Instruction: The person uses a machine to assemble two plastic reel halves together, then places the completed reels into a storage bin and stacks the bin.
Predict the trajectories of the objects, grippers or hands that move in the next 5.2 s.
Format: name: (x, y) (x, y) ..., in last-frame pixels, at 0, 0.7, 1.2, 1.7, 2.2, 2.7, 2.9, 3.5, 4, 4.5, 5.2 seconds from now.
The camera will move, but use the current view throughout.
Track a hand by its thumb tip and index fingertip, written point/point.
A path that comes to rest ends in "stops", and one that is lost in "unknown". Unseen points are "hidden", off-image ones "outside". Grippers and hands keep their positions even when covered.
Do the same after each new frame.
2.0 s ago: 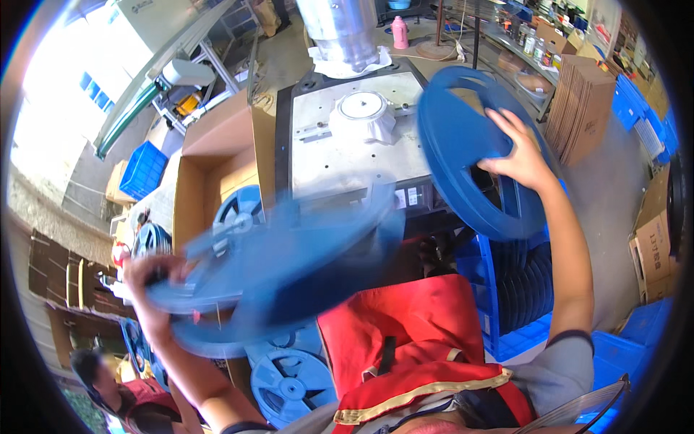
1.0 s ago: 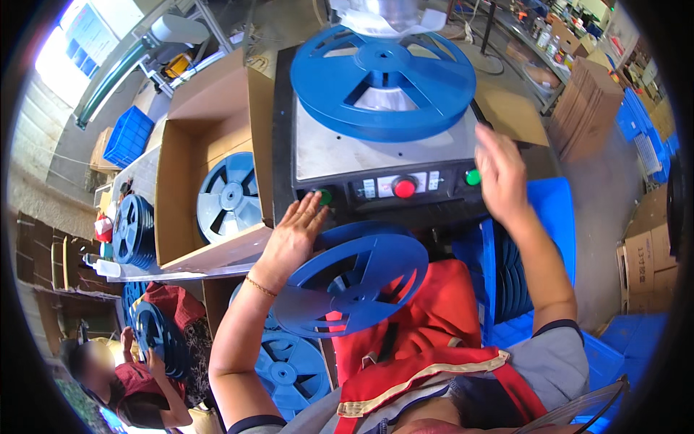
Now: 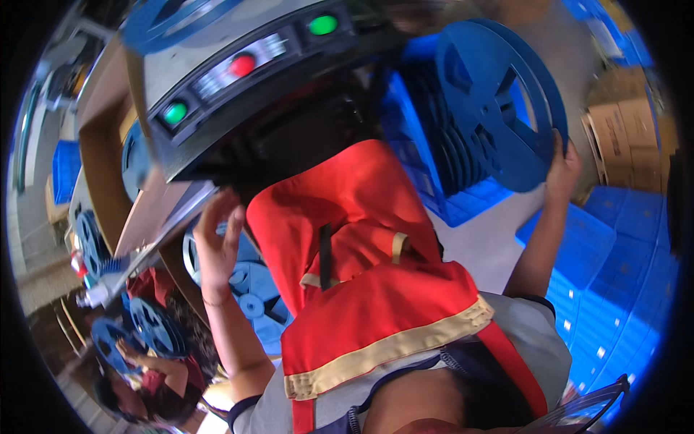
blue plastic reel: (501, 105) (471, 127) (480, 144) hidden hidden hidden hidden hidden hidden hidden hidden
blue plastic reel half: (252, 306) (252, 306) (254, 310) (237, 318) (268, 285) (276, 199) (283, 187) (275, 183) (308, 177) (349, 183) (382, 181)
blue plastic reel half: hidden (218, 253) (218, 253) (218, 253) (218, 253) (223, 256) (232, 249) (175, 285) (220, 270) (246, 265) (267, 257)
left hand: (243, 214)/(230, 195) (278, 313)/(274, 313) (269, 278)/(257, 282) (233, 278)/(242, 287) (312, 293)/(297, 288) (258, 258)/(248, 257) (277, 259)/(260, 256) (179, 311)/(180, 309) (175, 320)/(186, 323) (183, 287)/(195, 295) (292, 244)/(245, 230)
right hand: (549, 128)/(543, 122) (489, 114)/(487, 112) (439, 151)/(438, 148) (321, 184)/(317, 180) (345, 256)/(331, 260) (343, 215)/(346, 213) (349, 202)/(352, 202) (343, 177)/(337, 180) (432, 135)/(396, 153) (420, 224)/(411, 200) (434, 210)/(444, 198)

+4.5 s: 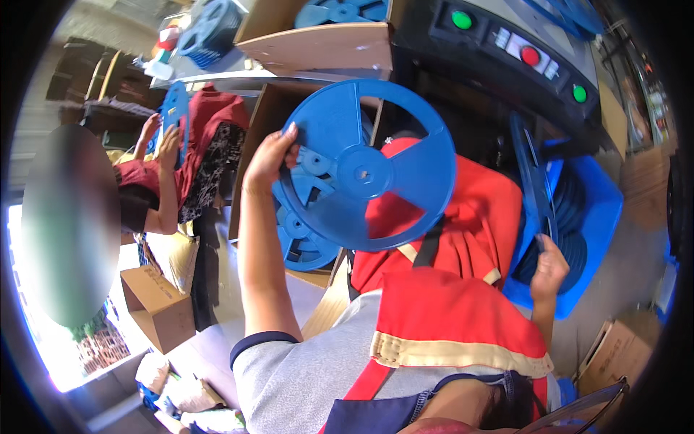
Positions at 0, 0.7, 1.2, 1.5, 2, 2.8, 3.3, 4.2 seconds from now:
blue plastic reel half: (534, 184) (507, 208) (507, 206) (512, 206) (506, 201) (521, 179) (518, 186) (503, 189)
blue plastic reel half: (365, 166) (371, 178) (370, 174) (380, 178) (390, 175) (485, 172) (481, 175) (465, 173)
left hand: (291, 127)/(290, 145) (402, 188)/(382, 141) (390, 185)/(363, 147) (389, 195)/(372, 149) (395, 194)/(380, 146) (504, 208)/(486, 133) (499, 216)/(489, 133) (501, 213)/(495, 136)
right hand: (539, 252)/(539, 233) (516, 260)/(525, 258) (528, 232)/(516, 202) (531, 221)/(503, 197) (517, 224)/(498, 184) (508, 209)/(494, 140) (491, 208)/(496, 151) (505, 222)/(510, 152)

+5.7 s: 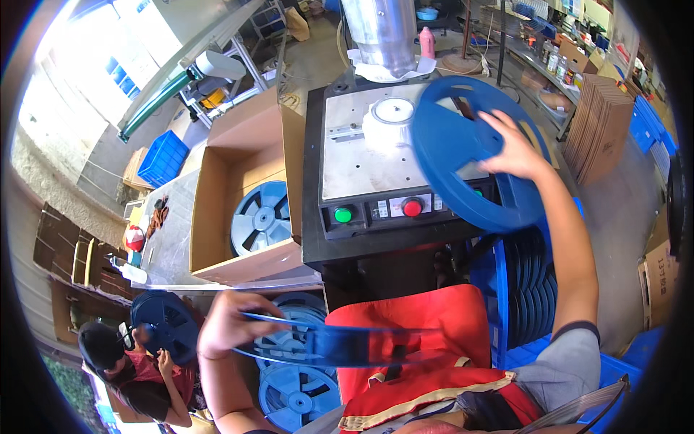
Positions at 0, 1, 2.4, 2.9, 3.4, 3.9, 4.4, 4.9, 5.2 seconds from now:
blue plastic reel: (336, 343) (380, 301) (545, 265) hidden hidden hidden hidden hidden hidden
blue plastic reel half: (483, 146) (388, 114) (400, 143) stops
blue plastic reel half: (475, 159) (391, 126) (399, 153) stops
blue plastic reel half: (298, 400) (298, 400) (298, 400) (298, 400) (294, 397) (275, 394) (326, 377) (391, 361) (383, 346)
blue plastic reel half: hidden hidden hidden hidden hidden (291, 366) (393, 352) (477, 331) (476, 345)
left hand: (285, 328)/(281, 318) (355, 259)/(361, 233) (308, 387)/(302, 385) (328, 370)/(320, 371) (342, 369)/(324, 373) (333, 373)/(314, 371) (384, 406)/(383, 403) (350, 381)/(352, 380) (353, 342)/(344, 325)
right hand: (486, 169)/(484, 113) (414, 118)/(414, 85) (565, 264)/(564, 263) (522, 320)/(523, 318) (508, 290)/(507, 288) (486, 304)/(484, 297) (392, 327)/(374, 316) (498, 334)/(468, 321) (493, 362)/(466, 332)

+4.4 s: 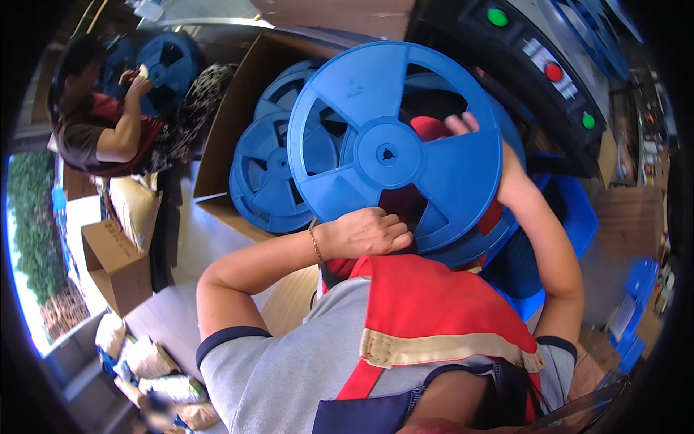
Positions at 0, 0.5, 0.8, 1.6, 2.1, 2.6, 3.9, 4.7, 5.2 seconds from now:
blue plastic reel half: (594, 33) (594, 33) (594, 33) (594, 33) (594, 33) (594, 33) (594, 33) (616, 29) (482, 97)
blue plastic reel half: (586, 39) (586, 39) (586, 39) (586, 39) (586, 39) (586, 39) (586, 39) (605, 49) (459, 127)
blue plastic reel half: (393, 152) (446, 186) (437, 166) (445, 149) (443, 154) (565, 201) (556, 219) (613, 196) (578, 22)
blue plastic reel half: (445, 179) (491, 227) (477, 240) (497, 262) (552, 278) (560, 217) (560, 228) (625, 212) (583, 17)
left hand: (393, 240)/(396, 235) (364, 186)/(369, 186) (391, 144)/(392, 119) (460, 157)/(439, 136) (446, 164)/(438, 129) (533, 233)/(540, 145) (519, 250)/(548, 163) outside (438, 82)/(445, 70)
right hand: (464, 152)/(454, 126) (503, 247)/(492, 211) (479, 270)/(480, 220) (492, 287)/(506, 246) (536, 289)/(557, 256) (554, 232)/(537, 160) (558, 236)/(542, 180) (611, 217)/(639, 206) (573, 23)/outside

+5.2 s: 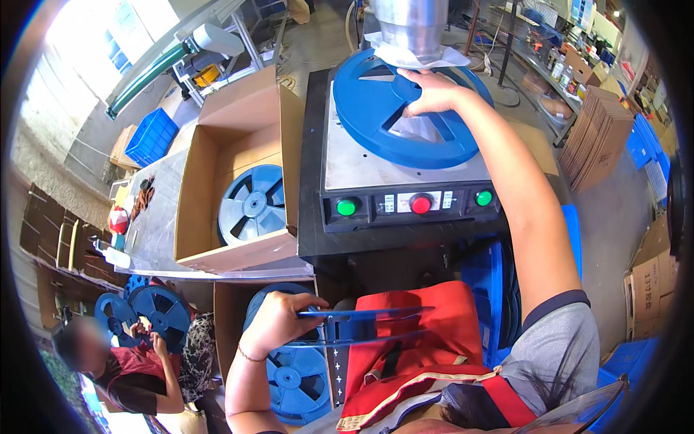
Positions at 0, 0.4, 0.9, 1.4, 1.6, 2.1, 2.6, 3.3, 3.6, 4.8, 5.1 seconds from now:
blue plastic reel half: (358, 315) (371, 296) (386, 291) (446, 341) (526, 298) (570, 273) hidden hidden hidden hidden hidden
blue plastic reel half: (358, 341) (372, 273) (382, 277) (452, 324) (518, 305) (563, 276) hidden hidden hidden hidden hidden
blue plastic reel half: (287, 379) (287, 379) (287, 379) (287, 379) (287, 379) (287, 379) (287, 379) (289, 377) (290, 375) (289, 328) (279, 334)
left hand: (325, 321)/(325, 308) (358, 268)/(367, 248) (359, 253)/(359, 211) (452, 352)/(444, 338) (483, 335)/(487, 294) (344, 352)/(341, 346) (311, 381)/(306, 379) (295, 346)/(286, 347) (306, 382)/(283, 364) (295, 317)/(285, 312) (300, 333)/(274, 323)
right hand: (410, 117)/(403, 68) (405, 114)/(398, 67) (459, 231)/(477, 200) (459, 346)/(461, 332) (550, 320)/(543, 318) (584, 282)/(580, 283) (539, 300)/(536, 298) (521, 301)/(519, 297) (509, 304)/(508, 301) (510, 330)/(510, 328) (501, 322)/(501, 320)

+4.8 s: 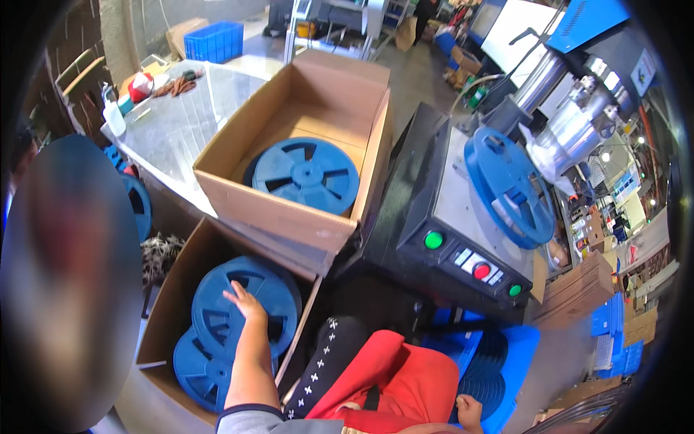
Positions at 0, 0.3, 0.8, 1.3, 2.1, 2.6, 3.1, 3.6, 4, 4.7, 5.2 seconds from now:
blue plastic reel half: (243, 310) (236, 314) (339, 357) (367, 385) (348, 380) (273, 378) (381, 398) (438, 392) (431, 380) (429, 390) hidden
blue plastic reel half: hidden hidden (328, 352) (356, 381) (386, 363) (412, 355) (396, 398) (433, 370) (422, 364) (451, 381) (447, 386)
left hand: (253, 302)/(244, 292) (256, 323)/(234, 298) (339, 372)/(324, 327) (383, 388)/(380, 353) (308, 385)/(358, 364) (281, 408)/(261, 367) (377, 421)/(383, 376) (427, 418)/(412, 359) (416, 400)/(403, 348) (437, 407)/(421, 351) unknown
right hand: (460, 400)/(459, 399) (456, 390)/(456, 389) (406, 381)/(377, 367) (425, 382)/(408, 381) (446, 344)/(417, 348) (483, 360)/(457, 357) (457, 370)/(435, 368) (435, 409)/(423, 375) (433, 363)/(414, 333) (450, 400)/(435, 350) (451, 399)/(429, 356)

